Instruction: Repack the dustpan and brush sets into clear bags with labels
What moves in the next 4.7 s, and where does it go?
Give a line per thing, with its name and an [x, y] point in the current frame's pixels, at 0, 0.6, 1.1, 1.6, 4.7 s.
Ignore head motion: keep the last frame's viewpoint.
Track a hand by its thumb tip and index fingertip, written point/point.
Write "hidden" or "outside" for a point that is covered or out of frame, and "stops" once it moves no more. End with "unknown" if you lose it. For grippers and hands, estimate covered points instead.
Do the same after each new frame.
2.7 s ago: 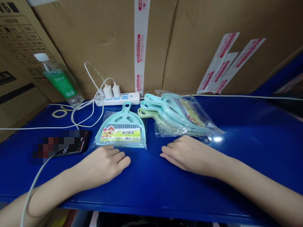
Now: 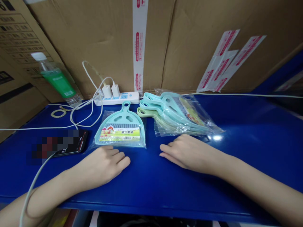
left hand: [125, 161]/[120, 168] [125, 161]/[120, 168] [125, 162]/[120, 168] [125, 162]/[120, 168] [170, 205]/[153, 211]

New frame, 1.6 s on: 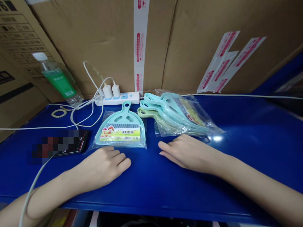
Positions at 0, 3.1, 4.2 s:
left hand: [125, 163]/[121, 168] [171, 205]/[155, 210] [152, 168]/[136, 155]

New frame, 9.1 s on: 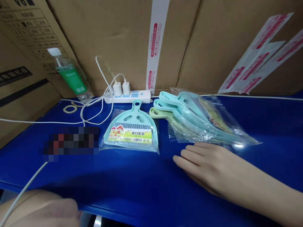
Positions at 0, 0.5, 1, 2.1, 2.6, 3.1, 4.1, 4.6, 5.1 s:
light blue dustpan: [133, 125] [133, 125] [133, 125] [133, 125] [133, 125] [133, 126] [140, 133] [140, 132] [143, 137]
light blue hand brush: [134, 122] [134, 122] [134, 122] [134, 122] [134, 122] [133, 122] [140, 129] [140, 128] [141, 132]
yellow-green paper label: [130, 136] [130, 136] [130, 136] [130, 136] [130, 136] [134, 136] [141, 147] [142, 146] [148, 154]
clear plastic bag: [131, 131] [131, 131] [131, 131] [131, 131] [131, 131] [134, 132] [142, 145] [142, 144] [144, 150]
stack of bagged dustpan sets: [196, 123] [196, 123] [196, 123] [196, 123] [200, 119] [203, 115] [218, 115] stops
bagged blue dustpan and brush set: [201, 112] [201, 112] [201, 112] [201, 112] [203, 108] [208, 105] [226, 107] stops
yellow-green paper label: [214, 115] [214, 115] [214, 115] [214, 115] [213, 108] [219, 110] [243, 113] stops
right hand: [184, 157]/[182, 167] [181, 160]/[181, 170] [187, 162]/[184, 172] [190, 149]/[190, 155] [182, 137]/[173, 119] [193, 128]/[178, 116] [177, 144]/[170, 139] [166, 160]/[167, 163] [168, 163]/[170, 164]

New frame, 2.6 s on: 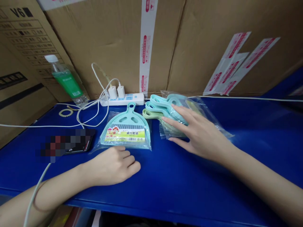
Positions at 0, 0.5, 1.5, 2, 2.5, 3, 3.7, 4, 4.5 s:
light blue dustpan: [127, 126] [128, 127] [134, 133] [134, 131] [136, 136] [135, 136] [133, 137] [133, 134] [138, 134]
light blue hand brush: [128, 122] [128, 123] [134, 129] [134, 128] [135, 133] [133, 132] [132, 133] [133, 131] [138, 130]
yellow-green paper label: [125, 135] [128, 136] [135, 146] [136, 143] [139, 151] [137, 156] [144, 157] [143, 156] [148, 173]
clear plastic bag: [125, 131] [129, 132] [135, 143] [135, 142] [137, 148] [134, 147] [137, 146] [138, 145] [141, 142]
stack of bagged dustpan sets: [185, 118] [188, 115] [201, 115] stops
bagged blue dustpan and brush set: [187, 109] [192, 106] [207, 107] stops
yellow-green paper label: [196, 108] [201, 110] [220, 112] stops
left hand: [136, 163]/[129, 169] [132, 149]/[130, 132] [132, 156]/[130, 153] [134, 156]/[131, 154] [135, 150]/[131, 150] [133, 148]/[130, 149] [141, 178]/[146, 164] [134, 168]/[141, 159] [132, 172]/[131, 170]
right hand: [170, 134]/[162, 119] [179, 126]/[167, 116] [164, 139]/[159, 136] [155, 154]/[157, 157] [156, 155]/[160, 157] [142, 156]/[139, 149] [153, 136]/[148, 128] [153, 137]/[143, 129] [164, 138]/[153, 133]

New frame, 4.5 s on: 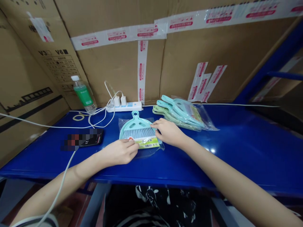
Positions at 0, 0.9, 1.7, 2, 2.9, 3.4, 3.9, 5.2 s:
light blue dustpan: [138, 131] [151, 139] [149, 143] [151, 144] [141, 138] [140, 128] [143, 133] [149, 137]
light blue hand brush: [138, 128] [150, 138] [149, 142] [150, 143] [141, 138] [140, 128] [143, 132] [150, 137]
yellow-green paper label: [144, 143] [131, 116] [127, 117] stops
clear plastic bag: [141, 136] [156, 152] [153, 153] [154, 153] [136, 142] [123, 131] [88, 121] [89, 121]
stack of bagged dustpan sets: [183, 115] [183, 115] [183, 115] [183, 115] [183, 115] [183, 115] [183, 115] [200, 116]
bagged blue dustpan and brush set: [187, 110] [187, 110] [187, 110] [187, 110] [187, 110] [187, 110] [187, 110] [204, 112]
yellow-green paper label: [196, 113] [196, 113] [196, 113] [196, 113] [196, 113] [196, 113] [196, 113] [214, 117]
left hand: [135, 149]/[134, 150] [124, 121]/[127, 124] [138, 141]/[133, 126] [136, 137]/[131, 126] [129, 126]/[128, 120] [115, 116]/[115, 110] [92, 110]/[87, 107] [134, 140]/[139, 126]
right hand: [157, 131]/[149, 129] [163, 133]/[153, 130] [157, 126]/[148, 124] [158, 125]/[156, 128] [156, 133]/[164, 136] [150, 127]/[152, 125] [151, 129]/[153, 128] [177, 115]/[172, 113]

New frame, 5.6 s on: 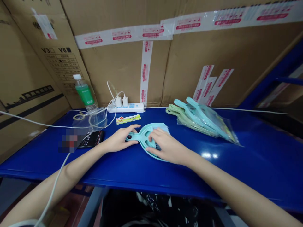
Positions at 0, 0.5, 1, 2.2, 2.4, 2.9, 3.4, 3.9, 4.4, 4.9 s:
light blue dustpan: [151, 139] [157, 133] [152, 115] [157, 111] stops
light blue hand brush: [150, 137] [152, 135] [157, 129] [162, 130] [160, 137] [164, 137] [164, 137] hidden hidden hidden
bagged blue dustpan and brush set: [210, 118] [210, 118] [210, 118] [210, 118] [210, 118] [212, 117] [210, 115] [167, 129] [159, 142] [154, 146]
yellow-green paper label: [227, 131] [227, 131] [227, 131] [227, 131] [227, 131] [213, 130] [198, 130] [182, 129] [175, 140] [181, 141]
left hand: [138, 142]/[141, 127] [141, 140]/[144, 125] [139, 118]/[140, 109] [140, 108]/[147, 104] [141, 107]/[149, 104] [136, 121]/[143, 121] [130, 130]/[134, 132] [135, 130]/[140, 126] [137, 141]/[135, 141] [133, 145]/[129, 145]
right hand: [146, 147]/[150, 146] [146, 149]/[155, 150] [154, 136]/[161, 139] [153, 140]/[158, 141] [158, 131]/[161, 133] [197, 109]/[199, 111] [202, 109]/[199, 109] [158, 134]/[153, 138] [169, 126]/[168, 129] [175, 127]/[172, 131]

